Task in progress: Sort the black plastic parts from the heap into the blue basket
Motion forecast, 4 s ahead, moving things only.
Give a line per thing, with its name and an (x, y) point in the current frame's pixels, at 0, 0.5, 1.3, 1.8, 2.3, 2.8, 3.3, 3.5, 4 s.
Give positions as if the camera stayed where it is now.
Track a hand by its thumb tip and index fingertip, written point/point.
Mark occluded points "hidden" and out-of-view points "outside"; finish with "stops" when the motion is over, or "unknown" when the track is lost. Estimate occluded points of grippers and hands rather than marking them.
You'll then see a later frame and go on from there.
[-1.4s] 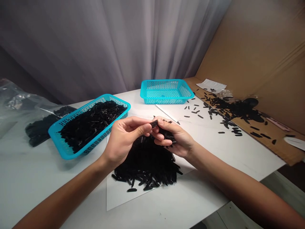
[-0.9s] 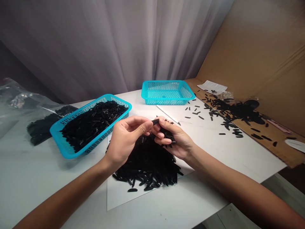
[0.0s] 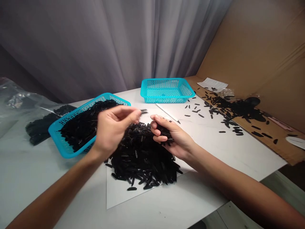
handful of black plastic parts: (164, 132) (161, 136) (158, 134) (160, 130) (162, 130) stops
left hand: (138, 110)/(137, 110) (158, 142)/(165, 129) (150, 125)/(152, 124) (147, 127)/(148, 128) (147, 122)/(150, 120) (146, 120)/(146, 118) (150, 122)/(150, 119) stops
right hand: (154, 116)/(152, 120) (154, 115)/(149, 119) (151, 117)/(150, 124) (147, 125)/(145, 123) (151, 120)/(152, 124) (151, 121)/(149, 120) (151, 120)/(152, 123) (152, 120)/(153, 123) (152, 118)/(154, 125)

